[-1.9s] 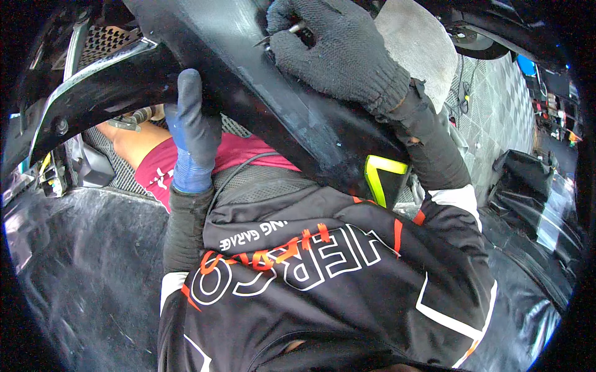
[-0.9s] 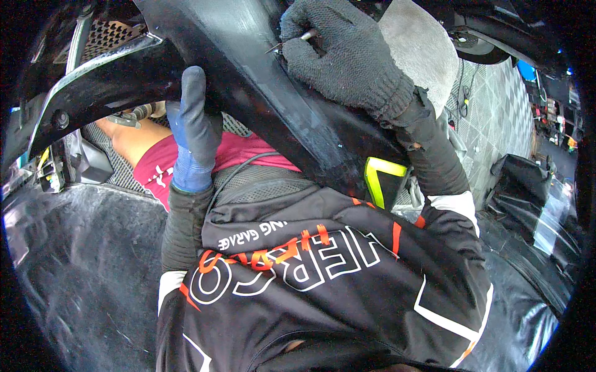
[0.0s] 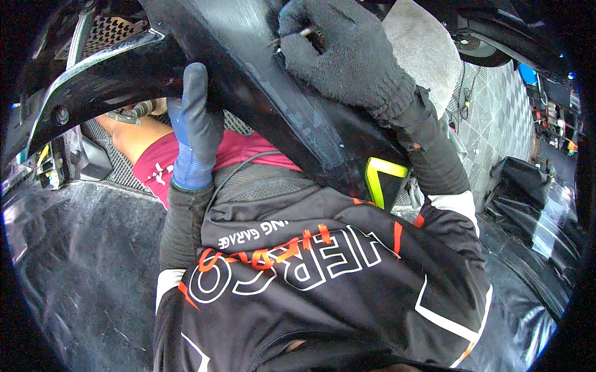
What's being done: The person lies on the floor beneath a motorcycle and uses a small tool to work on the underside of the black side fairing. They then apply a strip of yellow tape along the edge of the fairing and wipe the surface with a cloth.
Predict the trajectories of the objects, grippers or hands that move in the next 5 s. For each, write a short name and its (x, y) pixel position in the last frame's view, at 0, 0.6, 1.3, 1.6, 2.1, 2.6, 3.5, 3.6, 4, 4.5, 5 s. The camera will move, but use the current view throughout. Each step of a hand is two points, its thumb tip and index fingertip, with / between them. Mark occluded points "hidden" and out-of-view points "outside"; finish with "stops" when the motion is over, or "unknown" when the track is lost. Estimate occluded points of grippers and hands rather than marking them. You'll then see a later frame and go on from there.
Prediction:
small metal craft knife: (301, 33) (302, 34) (307, 43) (307, 45) (308, 41) (308, 41) (313, 51) (312, 48) stops
left hand: (209, 96)/(196, 65) (201, 83)/(200, 64) (202, 88)/(197, 65) (180, 80)/(196, 61) (188, 84)/(196, 63) (186, 83)/(193, 64) (210, 97)/(195, 66) (205, 91)/(196, 66) (188, 82)/(200, 64) (178, 78)/(199, 61) (192, 84)/(199, 66)
right hand: (295, 41)/(297, 27) (295, 41)/(294, 28) (299, 46)/(301, 34) (300, 50)/(300, 36) (301, 48)/(302, 34) (298, 47)/(300, 32) (306, 57)/(307, 41) stops

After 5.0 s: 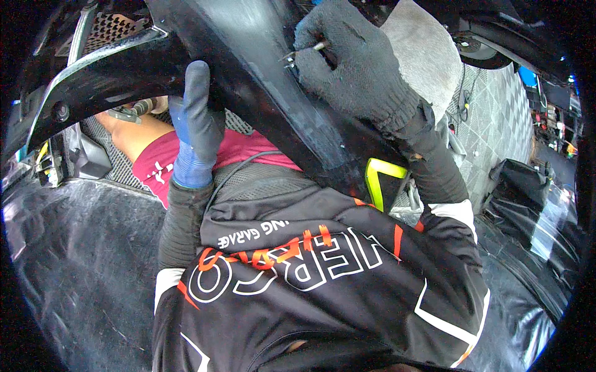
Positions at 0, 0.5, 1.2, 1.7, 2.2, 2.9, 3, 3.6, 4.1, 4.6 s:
small metal craft knife: (314, 47) (315, 51) (315, 50) (315, 49) (316, 54) (319, 60) (317, 56) (319, 59) (316, 61) (320, 57)
left hand: (194, 83)/(202, 64) (194, 78)/(201, 61) (182, 75)/(202, 58) (198, 79)/(202, 63) (198, 79)/(201, 61) (183, 82)/(190, 63) (185, 82)/(192, 63) (184, 81)/(193, 64) (187, 80)/(193, 63) (181, 80)/(190, 63)

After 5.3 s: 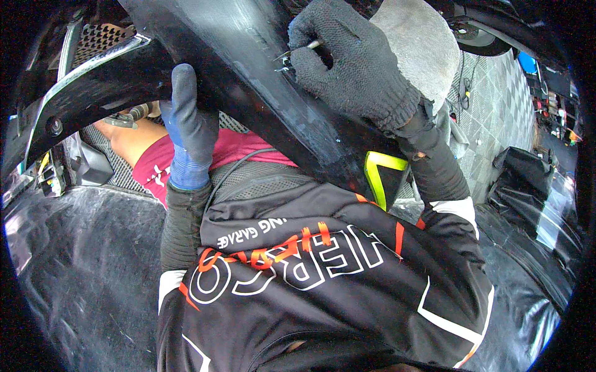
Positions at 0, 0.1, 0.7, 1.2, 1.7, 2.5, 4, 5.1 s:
small metal craft knife: (308, 46) (312, 56) (316, 58) (313, 61) (313, 49) (310, 54) (314, 65) (316, 65)
right hand: (308, 52)/(307, 41) (311, 57)/(309, 47) (316, 58)/(311, 48) (312, 58)/(309, 49) (311, 56)/(311, 45) (309, 57)/(307, 46) (310, 62)/(306, 54) (314, 63)/(310, 53)

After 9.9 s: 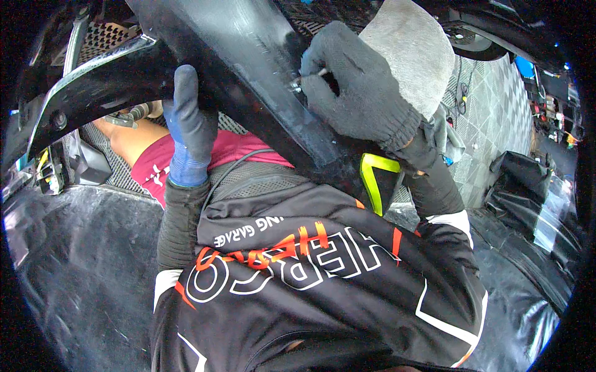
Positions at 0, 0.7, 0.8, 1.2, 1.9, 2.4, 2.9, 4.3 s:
black motorcycle side fairing: (229, 60) (227, 62) (227, 63) (227, 62) (232, 60) (239, 53) (243, 53) (238, 56)
left hand: (176, 85)/(183, 66) (173, 84)/(178, 65) (173, 84)/(179, 66) (183, 80)/(191, 59) (206, 91)/(186, 65) (198, 73)/(195, 56) (186, 74)/(196, 57) (202, 84)/(198, 60)
right hand: (313, 76)/(314, 66) (312, 78)/(312, 68) (316, 80)/(315, 72) (316, 79)/(315, 71) (318, 82)/(318, 73) (320, 82)/(321, 74) (321, 83)/(322, 75) (321, 79)/(323, 70)

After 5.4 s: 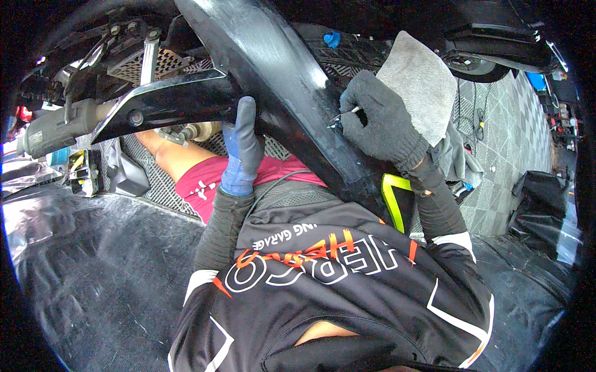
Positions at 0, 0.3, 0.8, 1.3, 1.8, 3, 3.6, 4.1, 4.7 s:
black motorcycle side fairing: (282, 92) (282, 92) (284, 90) (277, 91) (279, 77) (285, 87) (284, 78) (282, 77) (277, 76)
small metal craft knife: (352, 112) (352, 114) (362, 108) (327, 131) (316, 176) (323, 91) (319, 80) stops
left hand: (251, 105)/(243, 88) (253, 110)/(243, 90) (247, 101)/(251, 87) (306, 153)/(290, 119) (242, 140)/(235, 126) (273, 123)/(268, 125) (287, 118)/(282, 121) (273, 113)/(271, 112) (269, 108)/(252, 91)
right hand: (351, 114)/(352, 107) (351, 116)/(351, 108) (357, 111)/(358, 99) (329, 133)/(325, 115) (319, 172)/(315, 170) (329, 96)/(320, 83) (309, 88)/(312, 73) stops

